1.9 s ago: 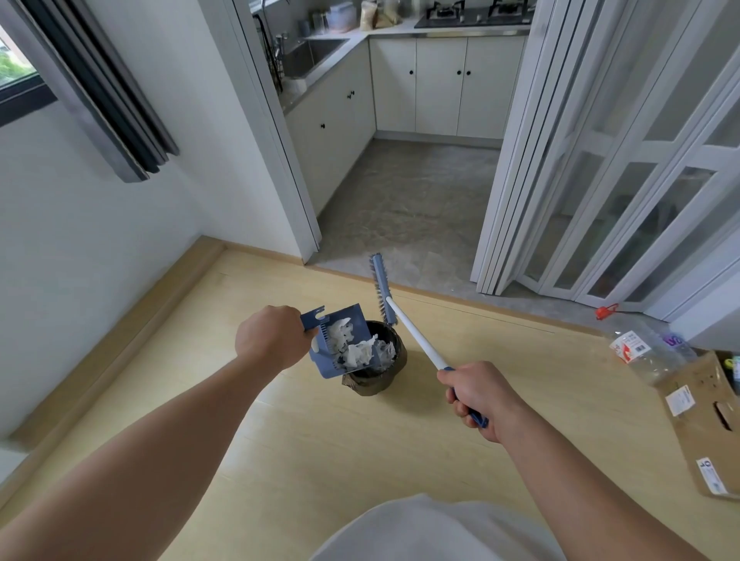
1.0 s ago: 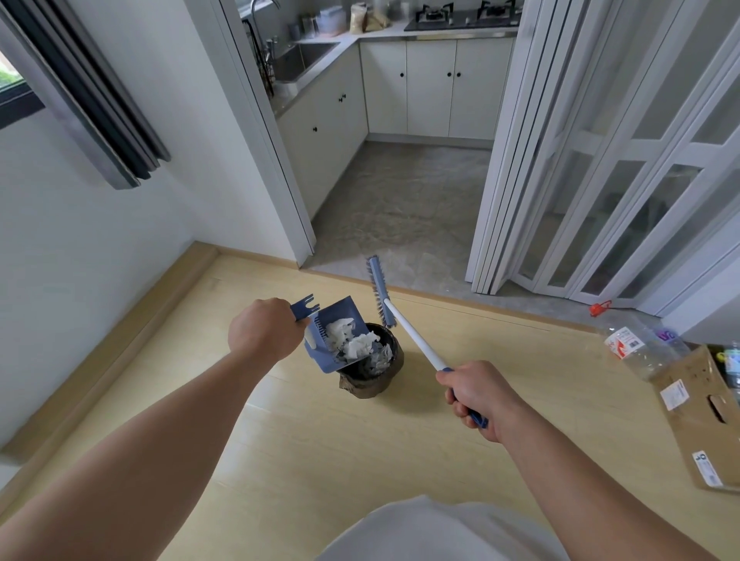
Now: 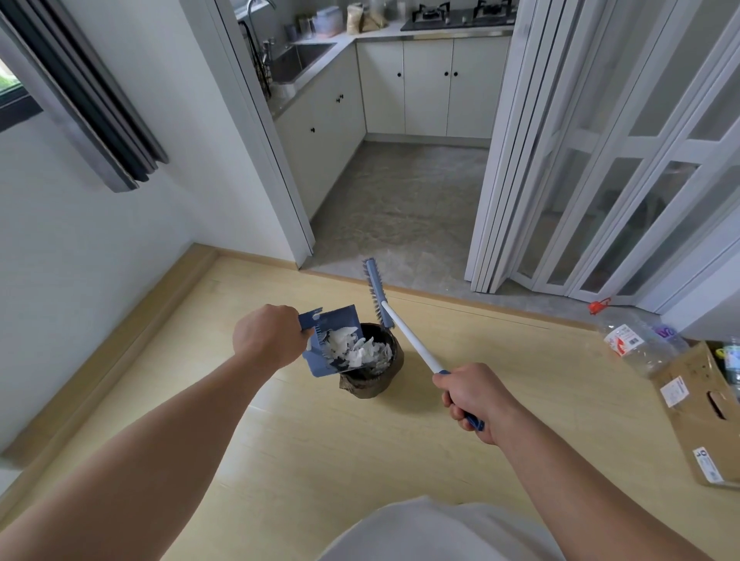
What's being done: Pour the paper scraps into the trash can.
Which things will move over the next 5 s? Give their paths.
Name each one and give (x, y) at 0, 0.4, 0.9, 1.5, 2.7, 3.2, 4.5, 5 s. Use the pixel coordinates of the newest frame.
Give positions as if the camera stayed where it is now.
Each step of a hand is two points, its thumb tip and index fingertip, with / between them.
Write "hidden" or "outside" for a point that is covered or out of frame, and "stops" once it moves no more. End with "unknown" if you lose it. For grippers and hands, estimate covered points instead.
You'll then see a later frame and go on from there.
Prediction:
blue long-handled dustpan: (332, 341) (332, 336) (331, 337) (332, 338) (344, 327) (349, 332) (348, 323) (291, 334)
blue broom with white handle: (394, 317) (399, 320) (401, 319) (405, 320) (409, 319) (410, 320) (409, 325) (361, 312)
clump of white paper scraps: (355, 348) (363, 349) (367, 354) stops
left hand: (305, 319)/(286, 334) (306, 316)/(286, 331) (308, 312)/(290, 323) (313, 311)/(295, 321) (327, 316)/(311, 318) (336, 318)/(317, 315) (330, 321)/(318, 322) (240, 335)/(225, 361)
right hand: (440, 382)/(438, 393) (443, 385)/(441, 396) (445, 384)/(442, 396) (446, 386)/(445, 397) (449, 383)/(446, 394) (449, 384)/(445, 394) (446, 385)/(444, 395) (408, 377)/(408, 387)

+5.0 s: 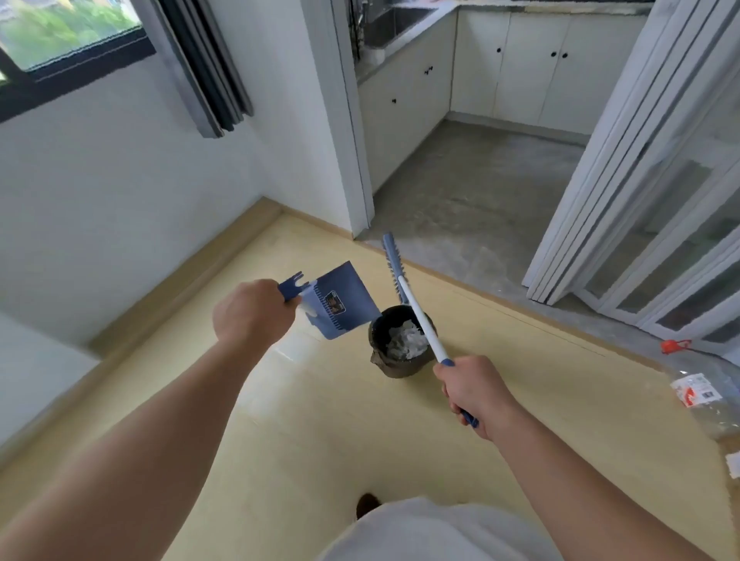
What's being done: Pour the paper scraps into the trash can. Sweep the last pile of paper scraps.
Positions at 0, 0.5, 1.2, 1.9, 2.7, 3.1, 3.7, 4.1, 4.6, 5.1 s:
blue long-handled dustpan: (338, 301) (198, 433) outside outside outside outside outside outside outside outside
blue broom with white handle: (409, 295) (242, 364) (35, 443) outside outside outside outside outside outside outside
left hand: (291, 291)/(273, 312) (98, 461)/(90, 493) outside outside outside outside outside outside outside outside
right hand: (443, 370)/(440, 380) (294, 415)/(293, 424) (99, 455)/(99, 461) outside outside outside outside outside outside outside

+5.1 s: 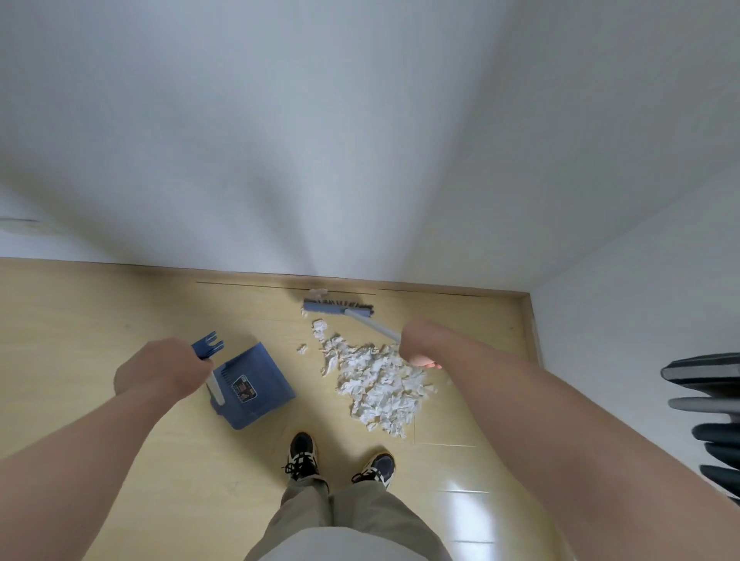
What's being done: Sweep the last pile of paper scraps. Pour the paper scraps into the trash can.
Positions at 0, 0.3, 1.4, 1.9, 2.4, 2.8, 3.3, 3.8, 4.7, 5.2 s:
blue long-handled dustpan: (249, 386) (243, 377) (194, 426) (173, 443) (169, 444) (221, 441) (242, 446) (240, 462) (210, 494) outside
blue broom with white handle: (360, 317) (334, 297) (304, 382) (259, 451) (313, 488) (356, 509) (269, 517) (284, 556) outside outside
pile of white paper scraps: (377, 382) (372, 378) (350, 400) (336, 417) (323, 415) (323, 415) (312, 405) (281, 430) (295, 422) (246, 505)
left hand: (199, 356)/(187, 377) (193, 355)/(176, 376) (148, 393)/(125, 421) (122, 388)/(131, 385) (142, 405)/(108, 416) (172, 416)/(141, 429) (210, 429)/(183, 440) (200, 443)/(173, 458) (198, 417)/(163, 419) (125, 496)/(105, 469)
right hand: (419, 351)/(417, 347) (372, 330)/(365, 323) (369, 420)/(362, 407) (328, 523)/(316, 525) outside outside outside outside outside outside

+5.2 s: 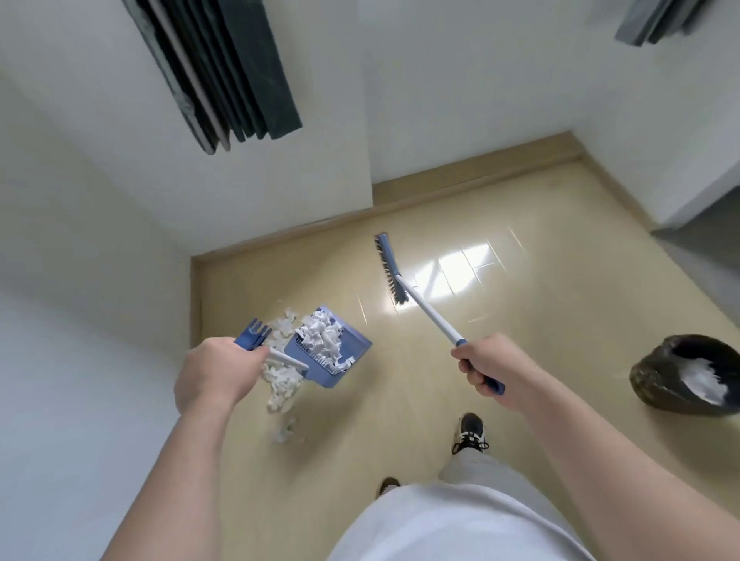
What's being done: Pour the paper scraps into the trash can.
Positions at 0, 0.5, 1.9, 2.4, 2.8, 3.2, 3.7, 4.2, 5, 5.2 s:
blue long-handled dustpan: (326, 348) (546, 434) outside outside outside outside outside outside outside outside
blue broom with white handle: (410, 291) (683, 395) outside outside outside outside outside outside outside outside
pile of white paper scraps: (323, 339) (493, 386) outside outside outside outside outside outside outside outside
left hand: (265, 344)/(254, 368) (465, 382)/(450, 402) outside outside outside outside outside outside outside outside
right hand: (458, 361)/(458, 359) (718, 534)/outside outside outside outside outside outside outside outside outside

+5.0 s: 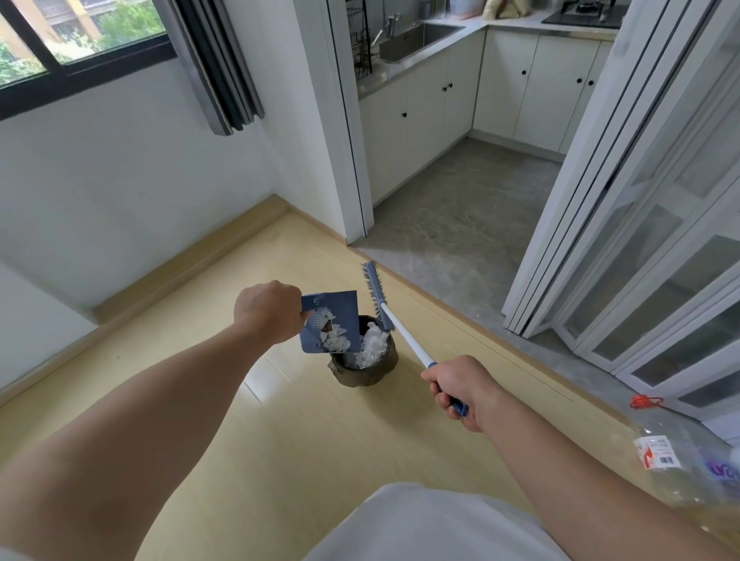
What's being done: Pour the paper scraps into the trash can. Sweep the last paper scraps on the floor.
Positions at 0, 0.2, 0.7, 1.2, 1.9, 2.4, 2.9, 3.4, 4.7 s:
blue long-handled dustpan: (328, 323) (326, 323) (327, 323) (327, 320) (334, 319) (341, 316) (344, 307) (271, 316) outside
blue broom with white handle: (393, 318) (393, 319) (392, 317) (393, 312) (396, 315) (401, 313) (398, 315) (328, 307) outside
pile of white paper scraps: (338, 334) (334, 333) (340, 336) (346, 336) (366, 344) (366, 344) (366, 344) (366, 344) hidden
left hand: (308, 302)/(287, 311) (309, 305)/(293, 309) (309, 302)/(292, 308) (309, 301)/(295, 307) (317, 297)/(303, 301) (319, 311)/(305, 313) (317, 312)/(308, 308) (200, 346)/(193, 376) outside
right hand: (430, 380)/(425, 384) (430, 381)/(426, 385) (427, 377)/(422, 381) (428, 372)/(422, 376) (429, 374)/(423, 376) (433, 372)/(427, 376) (430, 371)/(425, 374) (369, 369)/(371, 376) outside

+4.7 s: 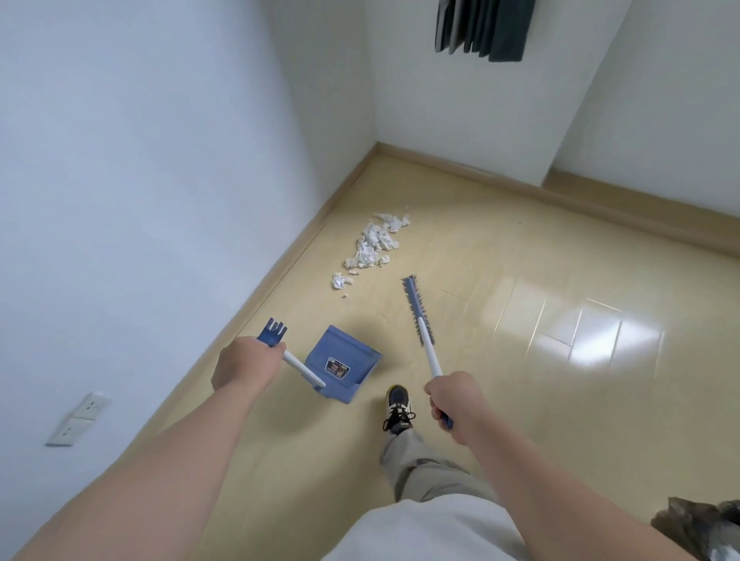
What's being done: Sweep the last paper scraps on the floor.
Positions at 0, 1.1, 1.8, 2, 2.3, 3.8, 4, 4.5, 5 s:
blue long-handled dustpan: (340, 365) (246, 219) (251, 213) (253, 208) (255, 210) (249, 210) (253, 212) (260, 215) (278, 202)
blue broom with white handle: (425, 335) (335, 188) (316, 199) (307, 208) (285, 209) (278, 184) (291, 193) (287, 198) (322, 187)
left hand: (279, 343)/(271, 361) (221, 213)/(211, 220) (221, 223)/(210, 233) (233, 214)/(225, 221) (235, 212)/(226, 219) (227, 213)/(218, 218) (229, 214)/(221, 220) (229, 215)/(220, 223) (241, 209)/(230, 223)
right hand: (435, 396)/(432, 395) (337, 200)/(339, 204) (330, 218)/(336, 222) (329, 226)/(336, 232) (324, 215)/(330, 225) (297, 199)/(302, 203) (300, 216)/(307, 220) (300, 222)/(302, 227) (325, 221)/(327, 228)

